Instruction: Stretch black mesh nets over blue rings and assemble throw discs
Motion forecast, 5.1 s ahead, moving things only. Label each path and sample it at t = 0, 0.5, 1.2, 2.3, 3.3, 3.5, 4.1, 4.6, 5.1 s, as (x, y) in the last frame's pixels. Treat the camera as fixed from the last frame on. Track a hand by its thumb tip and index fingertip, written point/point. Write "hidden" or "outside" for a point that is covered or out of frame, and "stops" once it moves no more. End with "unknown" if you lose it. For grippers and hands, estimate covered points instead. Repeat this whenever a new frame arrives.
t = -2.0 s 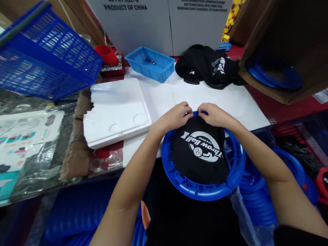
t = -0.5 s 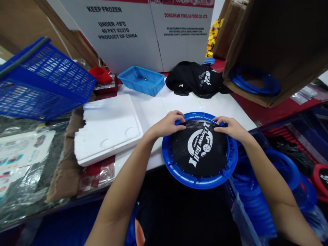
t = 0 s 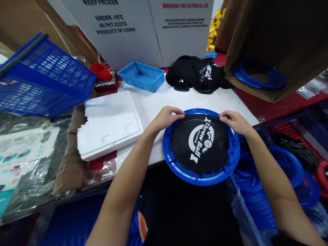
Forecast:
blue plastic base ring with pegs: (201, 146) (200, 146) (201, 148) (202, 149) (209, 153) (209, 153) (207, 155) (208, 156) (209, 157)
black Throw Ball mesh net: (199, 143) (199, 144) (200, 146) (200, 148) (209, 150) (209, 150) (206, 151) (207, 152) (208, 153)
left hand: (184, 117)/(185, 117) (184, 116)/(184, 117) (185, 116)/(185, 114) (193, 125)/(192, 122) (196, 127)/(194, 127) (194, 125)/(191, 124) (190, 121)/(191, 120) (190, 122)/(189, 121) (198, 130)/(199, 125)
right hand: (219, 118)/(219, 119) (218, 119)/(219, 118) (221, 122)/(210, 123) (213, 122)/(215, 120) (213, 116)/(214, 117) (214, 116)/(214, 118) (214, 117)/(211, 118) (207, 130)/(202, 126) (207, 128)/(209, 124)

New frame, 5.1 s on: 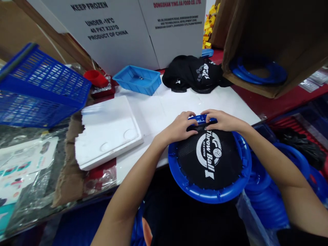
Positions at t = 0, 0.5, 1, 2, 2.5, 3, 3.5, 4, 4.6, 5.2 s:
blue plastic base ring with pegs: (210, 159) (210, 158) (209, 158) (209, 160) (202, 131) (203, 132) (202, 141) (200, 148) (202, 157) (197, 157)
black Throw Ball mesh net: (209, 154) (210, 154) (209, 153) (209, 156) (203, 128) (202, 129) (201, 138) (200, 144) (201, 153) (196, 152)
left hand: (198, 131)/(199, 126) (195, 121)/(195, 119) (194, 119)/(195, 118) (192, 122)/(197, 125) (180, 119)/(178, 119) (179, 116)/(179, 118) (182, 116)/(183, 115) (185, 122)/(191, 117) (189, 127)/(188, 128) (184, 121)/(185, 119)
right hand: (206, 128)/(208, 125) (206, 118)/(206, 120) (206, 119)/(206, 120) (198, 119)/(198, 121) (228, 126)/(228, 122) (219, 118)/(219, 117) (209, 130)/(212, 118) (210, 121)/(211, 120) (205, 119)/(203, 121) (203, 116)/(204, 120)

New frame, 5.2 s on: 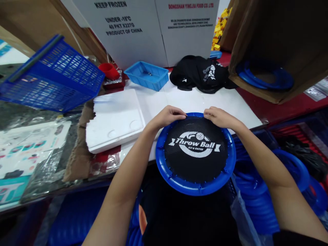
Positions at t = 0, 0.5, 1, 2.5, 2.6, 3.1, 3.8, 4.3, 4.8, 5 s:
blue plastic base ring with pegs: (196, 154) (195, 153) (194, 151) (191, 151) (191, 151) (191, 151) (191, 150) (190, 150) stops
black Throw Ball mesh net: (195, 149) (195, 149) (194, 147) (191, 146) (191, 146) (191, 146) (191, 146) (191, 146) stops
left hand: (186, 118)/(188, 116) (186, 116)/(188, 110) (184, 116)/(186, 114) (190, 112)/(191, 113) (190, 112)/(191, 112) (191, 113)/(191, 113) (189, 112)/(190, 114) (199, 138)/(199, 124) (203, 154)/(204, 135) (204, 153)/(204, 134)
right hand: (205, 115)/(205, 119) (207, 116)/(207, 119) (199, 115)/(199, 118) (196, 112)/(197, 114) (196, 113)/(197, 115) (197, 113)/(198, 115) (198, 113)/(198, 114) (203, 109)/(199, 110) (222, 103)/(220, 100) (247, 90)/(249, 81)

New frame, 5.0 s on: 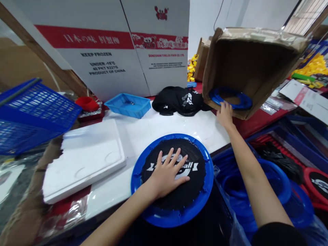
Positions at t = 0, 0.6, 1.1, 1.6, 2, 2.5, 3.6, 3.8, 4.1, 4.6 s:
blue plastic base ring with pegs: (172, 179) (175, 163) (172, 162) (170, 167) (169, 171) (166, 174) (157, 178) (155, 180) (152, 181) (152, 181)
black Throw Ball mesh net: (173, 174) (174, 159) (172, 154) (170, 160) (168, 164) (166, 167) (155, 159) (155, 163) stops
smooth blue plastic cover ring: (232, 98) (229, 98) (177, 140) (171, 164) (170, 167) (168, 170) (156, 166) (155, 171) stops
left hand: (189, 177)/(188, 156) (160, 218)/(172, 227) (176, 194)/(174, 183) (179, 199)/(176, 191) (180, 200)/(177, 190) (175, 208)/(170, 191) (170, 195)/(153, 170) (170, 195)/(154, 171) (165, 196)/(154, 172) (168, 198)/(154, 170)
right hand: (220, 112)/(219, 105) (229, 107)/(230, 104) (209, 153)/(205, 149) (211, 163)/(214, 169) (186, 181)/(176, 175) (174, 197)/(164, 183) (184, 190)/(171, 172) (180, 198)/(163, 180) (180, 205)/(164, 183) (178, 204)/(163, 185)

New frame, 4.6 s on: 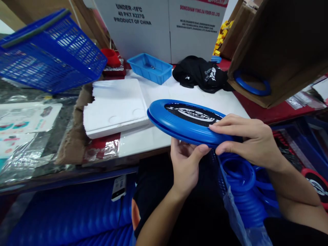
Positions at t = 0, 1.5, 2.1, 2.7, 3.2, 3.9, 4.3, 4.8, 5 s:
blue plastic base ring with pegs: (193, 128) (192, 132) (193, 127) (193, 127) (193, 129) (192, 136) (189, 139) (187, 134) (188, 134)
black Throw Ball mesh net: (193, 115) (194, 119) (194, 115) (193, 115) (194, 116) (193, 130) (191, 137) (189, 132) (190, 132)
smooth blue plastic cover ring: (193, 121) (193, 125) (194, 122) (193, 121) (194, 123) (192, 135) (188, 140) (185, 135) (187, 135)
left hand: (209, 143)/(189, 123) (204, 146)/(188, 127) (203, 140)/(187, 121) (202, 139)/(187, 121) (201, 140)/(188, 124) (189, 156)/(185, 154) (185, 163)/(178, 159) (181, 157)/(175, 154) (182, 157)/(176, 153)
right hand: (214, 151)/(208, 130) (221, 147)/(205, 134) (218, 140)/(202, 127) (221, 140)/(206, 127) (219, 144)/(203, 130) (200, 169)/(192, 163) (219, 147)/(220, 141) (218, 146)/(213, 142) (218, 144)/(214, 142)

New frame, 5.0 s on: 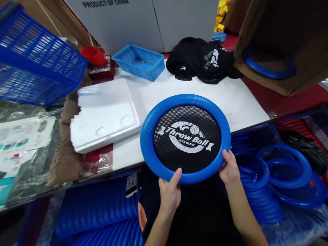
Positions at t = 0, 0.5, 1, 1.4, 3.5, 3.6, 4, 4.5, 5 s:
blue plastic base ring with pegs: (186, 140) (177, 141) (176, 144) (177, 146) (155, 235) (146, 243) outside (133, 238) (132, 232)
black Throw Ball mesh net: (187, 138) (179, 140) (178, 143) (179, 146) hidden hidden hidden hidden hidden
smooth blue plastic cover ring: (186, 139) (177, 140) (176, 143) (177, 145) (154, 214) (146, 219) (131, 229) (133, 218) (133, 217)
left hand: (180, 166)/(174, 160) (172, 169)/(166, 160) (167, 171)/(161, 163) (136, 164)/(148, 159) outside/(128, 211) outside/(135, 221) (91, 242)/(113, 232) (101, 225)/(108, 233) (104, 221)/(110, 231)
right hand: (222, 149)/(218, 144) (213, 152)/(212, 145) (214, 146)/(212, 142) (213, 153)/(212, 147) (182, 227)/(172, 201) (170, 235)/(163, 207) outside/(154, 224) outside/(148, 224) (138, 243)/(144, 233)

